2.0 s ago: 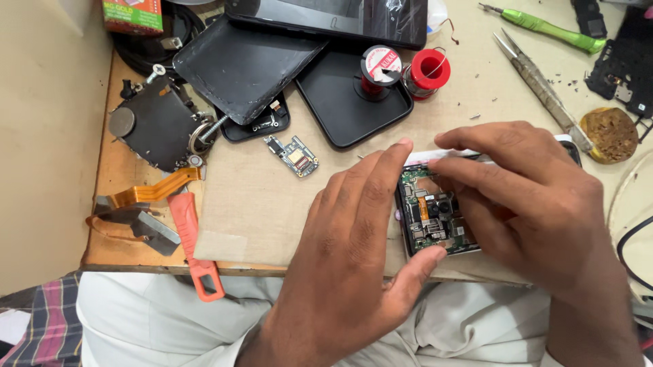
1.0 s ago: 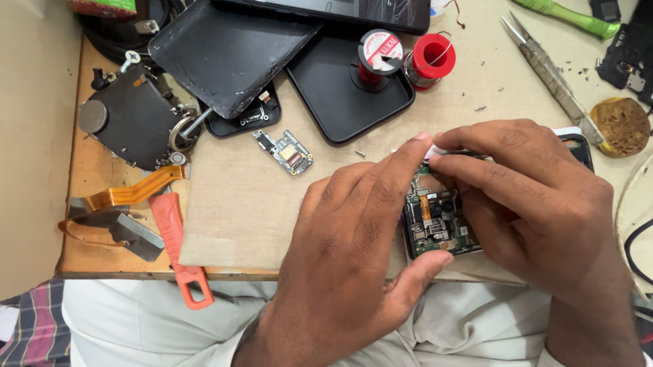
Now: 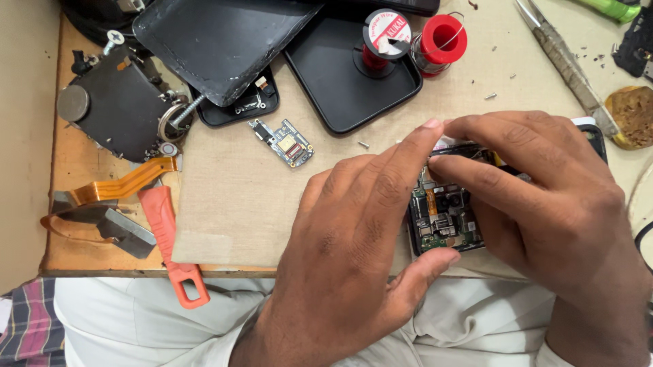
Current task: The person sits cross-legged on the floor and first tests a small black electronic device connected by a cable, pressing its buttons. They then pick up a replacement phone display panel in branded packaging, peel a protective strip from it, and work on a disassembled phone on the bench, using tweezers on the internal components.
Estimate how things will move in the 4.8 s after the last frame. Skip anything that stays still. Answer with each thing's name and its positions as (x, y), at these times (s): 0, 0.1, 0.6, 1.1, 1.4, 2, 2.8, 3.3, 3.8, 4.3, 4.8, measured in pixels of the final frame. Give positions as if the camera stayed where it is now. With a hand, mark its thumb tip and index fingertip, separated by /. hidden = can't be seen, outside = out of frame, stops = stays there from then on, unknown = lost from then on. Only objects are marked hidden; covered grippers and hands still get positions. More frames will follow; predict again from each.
left hand: (454, 267)/(422, 120) (454, 268)/(421, 118) (454, 277)/(414, 115) (457, 278)/(409, 116) (460, 276)/(409, 115) (458, 277)/(407, 117) (451, 278)/(397, 113) (458, 277)/(413, 144) (458, 282)/(414, 138) stops
right hand: (467, 184)/(444, 159) (467, 189)/(444, 161) (453, 201)/(433, 162) (477, 178)/(450, 149) (470, 175)/(441, 143) (475, 180)/(442, 146) (453, 213)/(431, 166) (447, 180)/(440, 154) (448, 166)/(443, 144) (453, 167)/(442, 152) (452, 169)/(440, 154)

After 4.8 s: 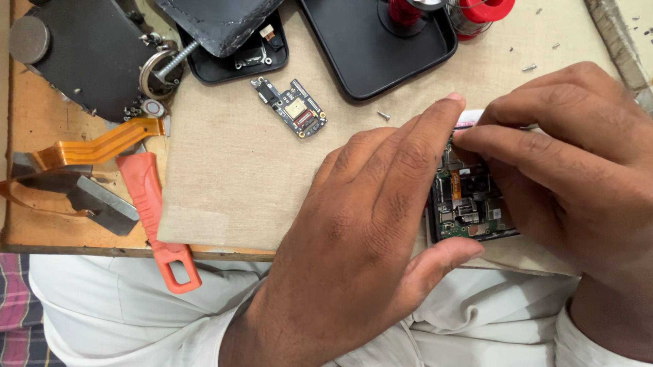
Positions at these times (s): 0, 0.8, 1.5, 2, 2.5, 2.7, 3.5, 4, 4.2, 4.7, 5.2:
left hand: (486, 269)/(450, 97) (487, 269)/(450, 95) (482, 271)/(446, 96) (482, 274)/(445, 100) (480, 277)/(439, 91) (463, 271)/(428, 100) (472, 281)/(431, 115) (474, 277)/(433, 111) (472, 276)/(435, 114) (476, 283)/(441, 107) (477, 280)/(440, 106)
right hand: (477, 146)/(468, 127) (495, 165)/(475, 135) (504, 158)/(470, 131) (513, 155)/(473, 125) (486, 157)/(447, 126) (470, 172)/(440, 142) (478, 178)/(463, 160) (469, 157)/(472, 122) (474, 145)/(474, 116) (468, 157)/(470, 130) (481, 152)/(471, 129)

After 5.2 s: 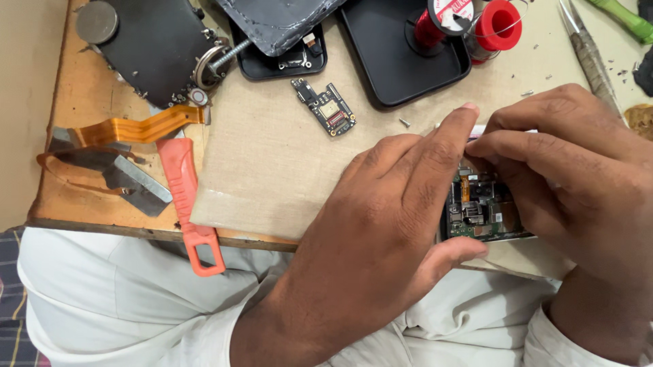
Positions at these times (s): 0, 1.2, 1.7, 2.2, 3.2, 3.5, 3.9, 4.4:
left hand: (485, 265)/(468, 104) (486, 261)/(466, 156) (483, 267)/(466, 149) (482, 274)/(455, 144) (483, 278)/(449, 138) stops
right hand: (487, 155)/(481, 133) (482, 158)/(484, 129) (486, 169)/(489, 149) (490, 167)/(477, 142) (502, 162)/(481, 142) (497, 160)/(479, 142) (494, 162)/(476, 140) (491, 158)/(477, 138)

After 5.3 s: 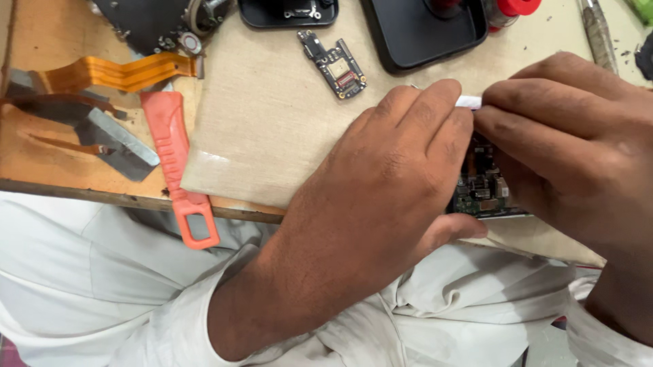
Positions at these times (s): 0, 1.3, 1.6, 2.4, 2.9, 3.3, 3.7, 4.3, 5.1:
left hand: (478, 243)/(459, 111) (480, 242)/(477, 124) (481, 241)/(475, 122) (480, 237)/(475, 120) (478, 232)/(479, 113) (486, 221)/(469, 124) (488, 221)/(471, 126) (486, 227)/(474, 127) (478, 239)/(475, 132)
right hand: (496, 145)/(479, 107) (559, 122)/(564, 92) (528, 139)/(530, 112) (512, 147)/(518, 114) (511, 147)/(518, 109) (514, 157)/(506, 112) (502, 170)/(496, 117) (509, 144)/(510, 109) (507, 172)/(491, 122)

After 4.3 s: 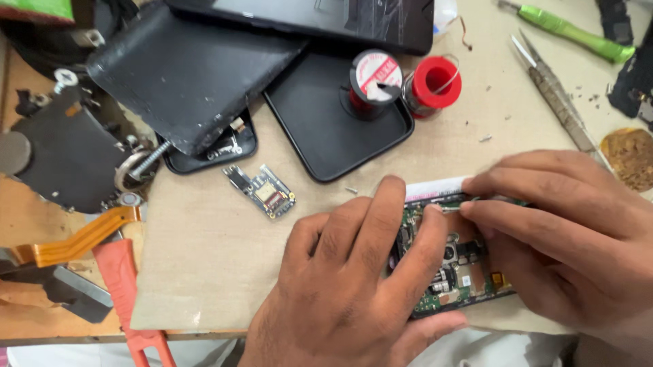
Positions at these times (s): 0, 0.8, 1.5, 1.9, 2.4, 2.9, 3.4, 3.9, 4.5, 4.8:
left hand: (466, 330)/(433, 218) (460, 342)/(434, 224) (468, 336)/(434, 225) (466, 335)/(433, 226) (476, 337)/(448, 219) (490, 334)/(458, 215) (403, 195)/(430, 178) (432, 252)/(421, 186) (476, 325)/(436, 217) (483, 332)/(427, 225)
right hand: (482, 225)/(469, 195) (490, 252)/(455, 206) (501, 219)/(488, 190) (480, 204)/(486, 187) (484, 206)/(488, 190) (502, 227)/(488, 193) (444, 200)/(445, 177) (459, 192)/(461, 167) (485, 216)/(485, 184) (509, 228)/(510, 204)

